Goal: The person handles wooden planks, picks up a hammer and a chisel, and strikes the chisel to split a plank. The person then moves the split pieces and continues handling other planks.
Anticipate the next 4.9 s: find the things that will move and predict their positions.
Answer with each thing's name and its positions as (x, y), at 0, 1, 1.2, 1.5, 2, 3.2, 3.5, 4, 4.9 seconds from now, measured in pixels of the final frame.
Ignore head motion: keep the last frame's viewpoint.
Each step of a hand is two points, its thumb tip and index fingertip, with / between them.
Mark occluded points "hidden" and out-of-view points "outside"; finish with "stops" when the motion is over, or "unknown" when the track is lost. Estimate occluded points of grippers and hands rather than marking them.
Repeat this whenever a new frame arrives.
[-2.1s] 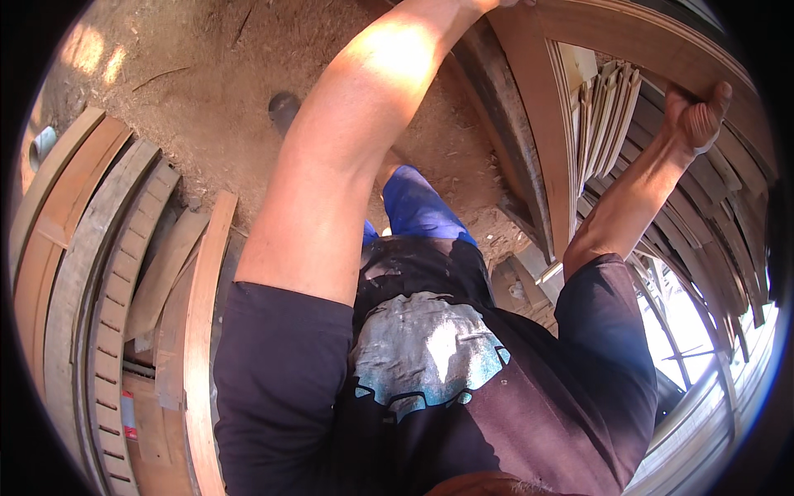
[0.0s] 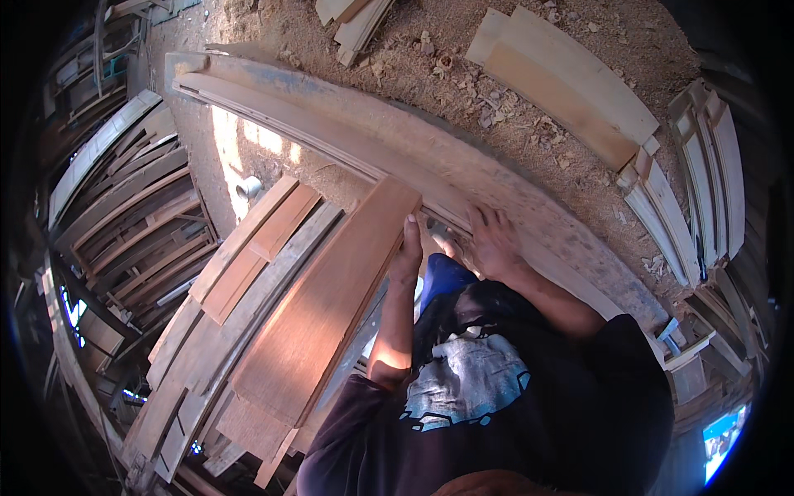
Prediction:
short reddish plank with tenon: (329, 304) (343, 318) (338, 308) (329, 265) (396, 190) (406, 176) (408, 181) (380, 190) (397, 172)
long grooved plank: (434, 192) (434, 192) (434, 192) (439, 190) (388, 230) (425, 149) (420, 159) (435, 161) (435, 161)
left hand: (412, 216)/(394, 203) (411, 222)/(378, 207) (415, 212)/(399, 199) (421, 191)/(413, 180) (394, 180)/(373, 149) (415, 134)/(428, 114) (407, 145)/(424, 128) stops
right hand: (468, 240)/(474, 204) (469, 241)/(474, 203) (475, 238)/(477, 199) (474, 228)/(479, 194) (367, 290)/(371, 238) (389, 220)/(433, 168) (389, 220)/(435, 170) (362, 227)/(407, 170) (381, 208)/(416, 152)

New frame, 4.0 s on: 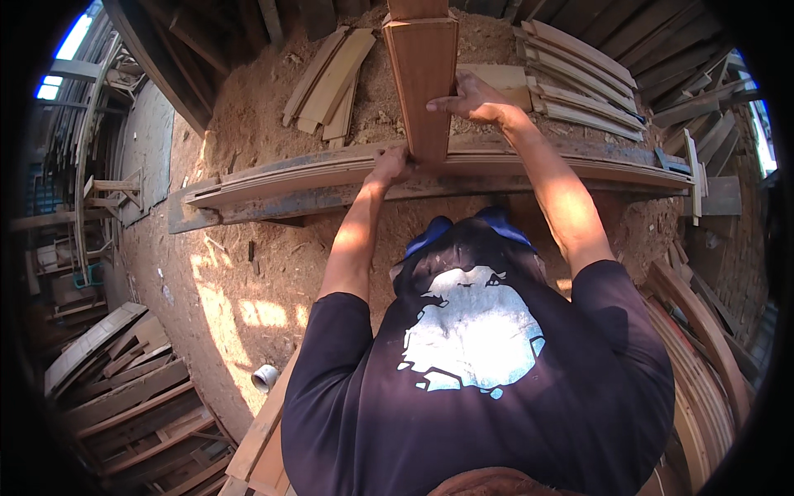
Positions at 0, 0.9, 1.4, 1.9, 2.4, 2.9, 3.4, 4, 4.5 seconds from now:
short reddish plank with tenon: (424, 81) (426, 82) (430, 80) (428, 82) (426, 84) (418, 76) (372, 79) (347, 62) (347, 60)
left hand: (414, 168)/(413, 155) (411, 164)/(413, 148) (406, 164)/(413, 142) (415, 168)/(415, 147) (420, 166)/(418, 153) (415, 165)/(413, 154) (400, 168)/(396, 155) (394, 156)/(396, 139) (397, 154)/(393, 138)
right hand: (426, 108)/(430, 77) (429, 104)/(428, 78) (431, 104)/(432, 78) (429, 106)/(433, 79) (429, 105)/(431, 79) (428, 104)/(436, 74) (480, 255)/(486, 251) (436, 344)/(447, 341) (440, 334)/(450, 332)

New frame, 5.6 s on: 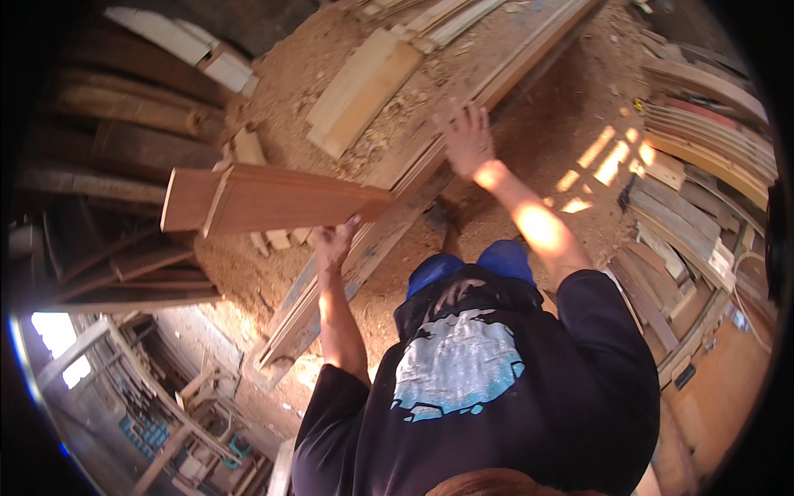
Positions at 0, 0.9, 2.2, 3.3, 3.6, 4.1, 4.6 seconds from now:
wooden mallet: hidden hidden hidden (719, 89) (719, 89) (719, 93) (708, 73)
left hand: (354, 215)/(344, 206) (488, 187)/(482, 193) (646, 55)/(636, 53) (700, 63)/(698, 60) (703, 81)/(701, 80) (707, 86)/(708, 88) (693, 58)/(693, 57)
right hand: (452, 147)/(441, 115) (587, 252)/(586, 258) (720, 140)/(720, 146) unknown

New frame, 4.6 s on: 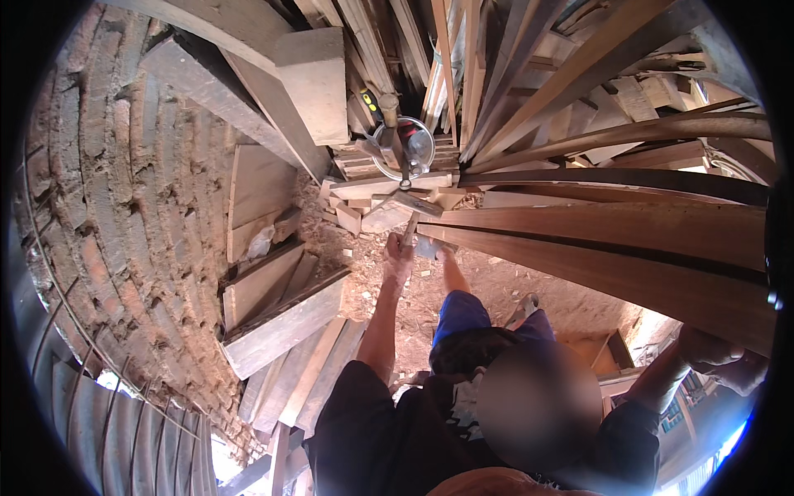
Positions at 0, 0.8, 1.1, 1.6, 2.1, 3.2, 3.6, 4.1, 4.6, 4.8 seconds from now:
wooden mallet: (417, 208) (455, 235) (443, 295) (467, 376) (689, 313) (669, 375) (670, 374) (528, 329) (418, 287) (398, 296)
wooden block with holes: (390, 146) (390, 146) (390, 146) (390, 146) (390, 146) (391, 141) (386, 194) (419, 266) (436, 312) (432, 316)
left hand: (408, 242)/(405, 242) (470, 264)/(465, 270) (456, 311)/(453, 310) (493, 363)/(482, 350) (454, 283)/(439, 266) (399, 152)/(380, 144) (393, 211)/(376, 209) (400, 263)/(401, 244) (424, 288)/(421, 268) (410, 286)/(419, 271)

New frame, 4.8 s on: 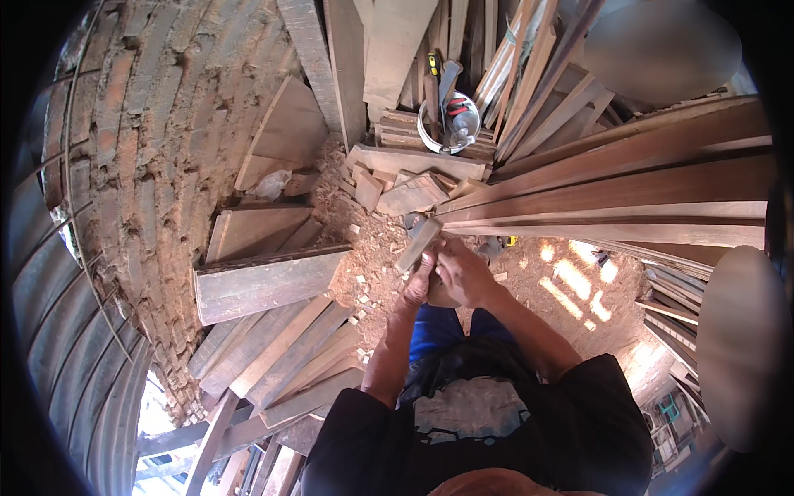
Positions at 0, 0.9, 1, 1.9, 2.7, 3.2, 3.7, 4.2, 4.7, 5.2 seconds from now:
wooden mallet: (419, 246) (392, 281) (396, 281) (408, 278) stops
wooden block with holes: (442, 293) (421, 292) (424, 293) stops
left hand: (427, 251)/(438, 243) (408, 273)/(416, 272) (413, 275)/(421, 273) (427, 275)/(433, 275) stops
right hand: (440, 269)/(436, 255) (454, 156)/(460, 141) (445, 155)/(453, 143) (446, 156)/(453, 151) (434, 136)/(448, 142) (404, 136)/(416, 128) (435, 135)/(438, 136) (446, 128)/(450, 126) (458, 105)/(459, 105) (437, 134)/(439, 133)

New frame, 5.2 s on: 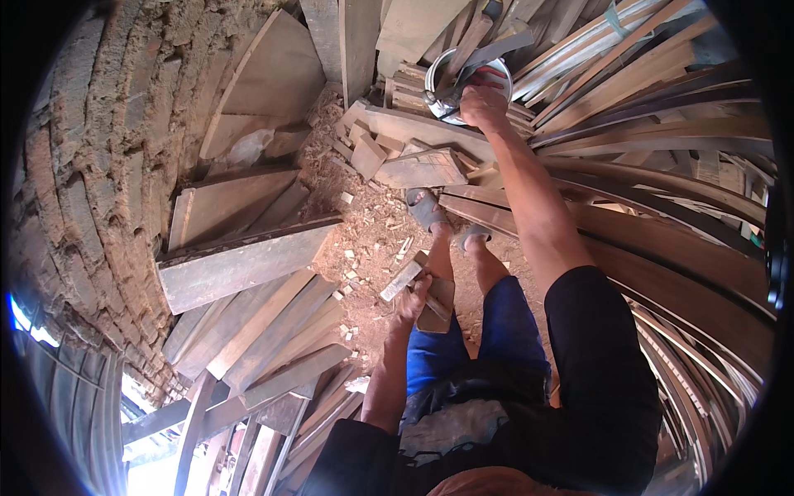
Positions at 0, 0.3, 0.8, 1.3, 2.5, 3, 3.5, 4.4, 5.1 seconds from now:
wooden mallet: (404, 278) (405, 280) (411, 278) (399, 263) (466, 96) (272, 104) (325, 209) (348, 244) (346, 200)
wooden block with holes: (435, 305) (435, 307) (441, 305) (433, 292) (461, 217) (480, 170) (490, 96) (487, 99) hidden
small knotted plastic bag: (469, 105) (476, 103) (506, 76) (492, 96) (490, 132) (394, 53) (431, 180) (427, 220) (447, 178)
metal try square: (499, 48) (499, 48) (499, 48) (499, 48) (499, 48) (499, 48) (499, 48) (503, 78) (563, 143)
left hand: (429, 278)/(434, 276) (427, 279)/(431, 278) (435, 278)/(440, 277) (425, 263)/(430, 263) (472, 100)/(476, 89) (326, 96)/(327, 98) (354, 202)/(363, 202) (382, 241)/(385, 246) (372, 197)/(382, 197)
right hand: (466, 104)/(467, 103) (491, 86)/(490, 83) (518, 75)/(518, 67) (499, 98)/(500, 87) (470, 219)/(469, 232) (486, 174)/(480, 178) (477, 103)/(494, 104) (519, 76)/(514, 84) (579, 198)/(569, 172)

